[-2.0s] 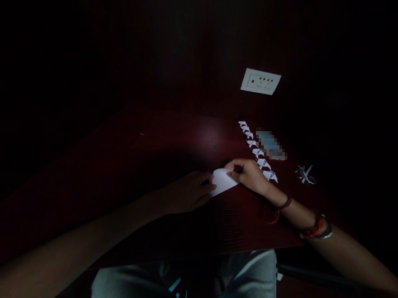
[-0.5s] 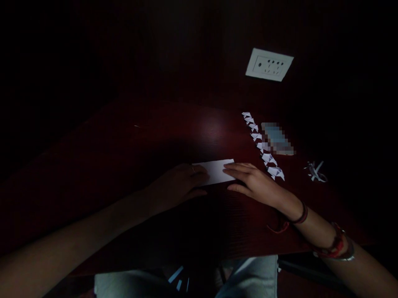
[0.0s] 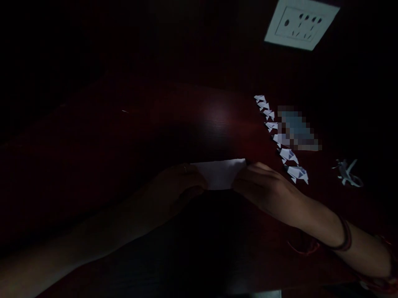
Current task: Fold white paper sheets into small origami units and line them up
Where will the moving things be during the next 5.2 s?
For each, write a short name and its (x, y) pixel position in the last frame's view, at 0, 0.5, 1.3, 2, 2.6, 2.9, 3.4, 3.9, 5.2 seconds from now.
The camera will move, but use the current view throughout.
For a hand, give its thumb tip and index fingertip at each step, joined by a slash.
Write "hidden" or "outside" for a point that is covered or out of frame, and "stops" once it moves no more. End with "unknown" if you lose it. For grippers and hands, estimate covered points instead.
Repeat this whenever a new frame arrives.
white paper sheet: (219, 175) (220, 181) (223, 179) (222, 185) (222, 171) (227, 180) (233, 174) (270, 171) (231, 187)
right hand: (239, 191)/(235, 195) (240, 191)/(235, 195) (226, 207)/(214, 203) (244, 206)/(235, 190) (232, 178)/(227, 176) (242, 178)/(238, 180) (255, 179)/(244, 175) (295, 181)/(279, 179) (236, 154)/(238, 160)

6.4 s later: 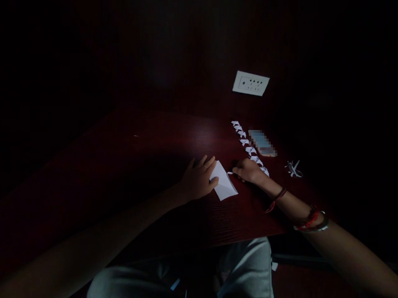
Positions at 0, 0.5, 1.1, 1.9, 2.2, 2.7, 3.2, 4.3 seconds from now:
white paper sheet: (223, 182) (222, 179) (224, 178) (226, 176) (230, 183) (230, 183) (223, 180) (213, 178)
thin white paper strip: (231, 173) (231, 167) (238, 169) (269, 165) (301, 164) hidden hidden hidden
right hand: (231, 169)/(235, 177) (229, 169)/(231, 174) (236, 174)/(238, 178) (275, 173)/(274, 178) (305, 167)/(306, 174) (248, 168)/(249, 169) (222, 169)/(221, 156) (224, 182)/(214, 177)

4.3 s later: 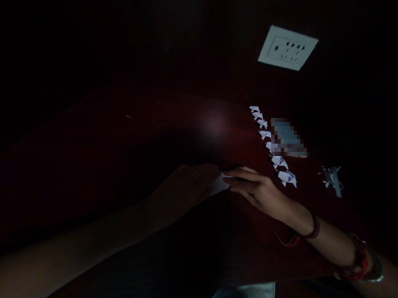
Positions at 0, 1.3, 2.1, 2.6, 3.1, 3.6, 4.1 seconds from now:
white paper sheet: (220, 184) (219, 182) (218, 178) (221, 178) (218, 176) (219, 176) (211, 180)
left hand: (210, 189)/(221, 175) (208, 185)/(220, 178) (203, 182)/(216, 171) (201, 188)/(218, 170) (198, 189)/(210, 182) (207, 190)/(217, 181) (192, 199)/(195, 202)
right hand: (234, 191)/(221, 183) (241, 188)/(233, 181) (229, 185)/(216, 168) (228, 184)/(215, 168) (226, 185)/(214, 168) (225, 185)/(212, 166) (226, 187)/(211, 166)

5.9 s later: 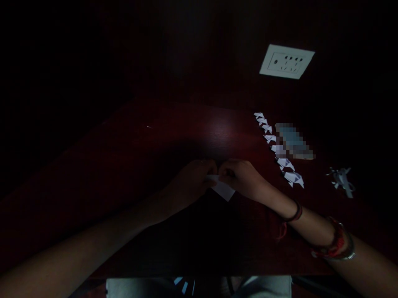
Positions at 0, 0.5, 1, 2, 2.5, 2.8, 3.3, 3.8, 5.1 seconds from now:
white paper sheet: (223, 188) (221, 187) (219, 186) (223, 189) (235, 181) (235, 175) (255, 185) (237, 185) (238, 183)
left hand: (214, 178)/(216, 177) (206, 175)/(211, 177) (191, 178)/(209, 177) (210, 179)/(209, 176) (225, 167)/(224, 170) (213, 162)/(212, 168) (203, 156)/(202, 160) (224, 184)/(222, 172) (228, 184)/(229, 166)
right hand: (223, 177)/(220, 178) (224, 179)/(220, 183) (223, 182)/(215, 180) (219, 177)/(219, 178) (234, 170)/(230, 173) (265, 170)/(263, 173) (251, 175)/(251, 179) (227, 171)/(228, 168) (225, 162)/(230, 166)

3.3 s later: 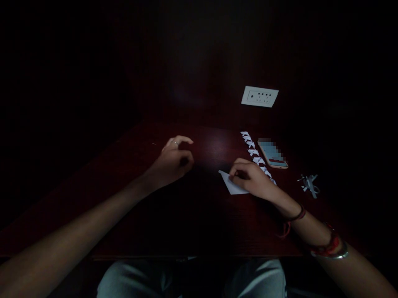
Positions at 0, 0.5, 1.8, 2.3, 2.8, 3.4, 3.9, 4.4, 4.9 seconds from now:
white paper sheet: (234, 185) (224, 189) stops
thin white paper strip: hidden hidden hidden hidden hidden hidden (224, 173) (227, 171) (238, 173)
left hand: (196, 165)/(196, 168) (213, 187)/(212, 179) (216, 188)/(218, 174) stops
right hand: (230, 178)/(230, 181) (216, 178)/(217, 176) (215, 171)/(219, 174) (216, 172)/(218, 174) (217, 172)/(221, 175) (220, 172)/(223, 177) (222, 175)/(226, 179) (225, 176)/(229, 181) (239, 179)/(241, 183)

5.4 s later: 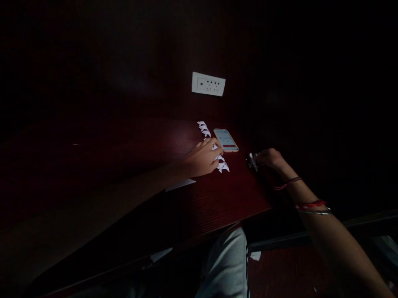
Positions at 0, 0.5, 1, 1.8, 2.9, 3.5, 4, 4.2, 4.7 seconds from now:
white paper sheet: (182, 184) (171, 184) (164, 175) (173, 180) (179, 179) (178, 182) (179, 184) stops
left hand: (216, 159)/(221, 156) (162, 193)/(172, 180) (157, 177)/(162, 164) (160, 192)/(170, 183) (167, 203)/(176, 190) (164, 202)/(174, 187) (159, 199)/(170, 189) (159, 201)/(172, 193) (166, 207)/(175, 194)
right hand: (258, 157)/(259, 161) (183, 194)/(178, 183) (175, 170)/(175, 168) (174, 169)/(175, 161) (179, 177)/(173, 170) (178, 174)/(174, 177) (184, 182)/(174, 183) stops

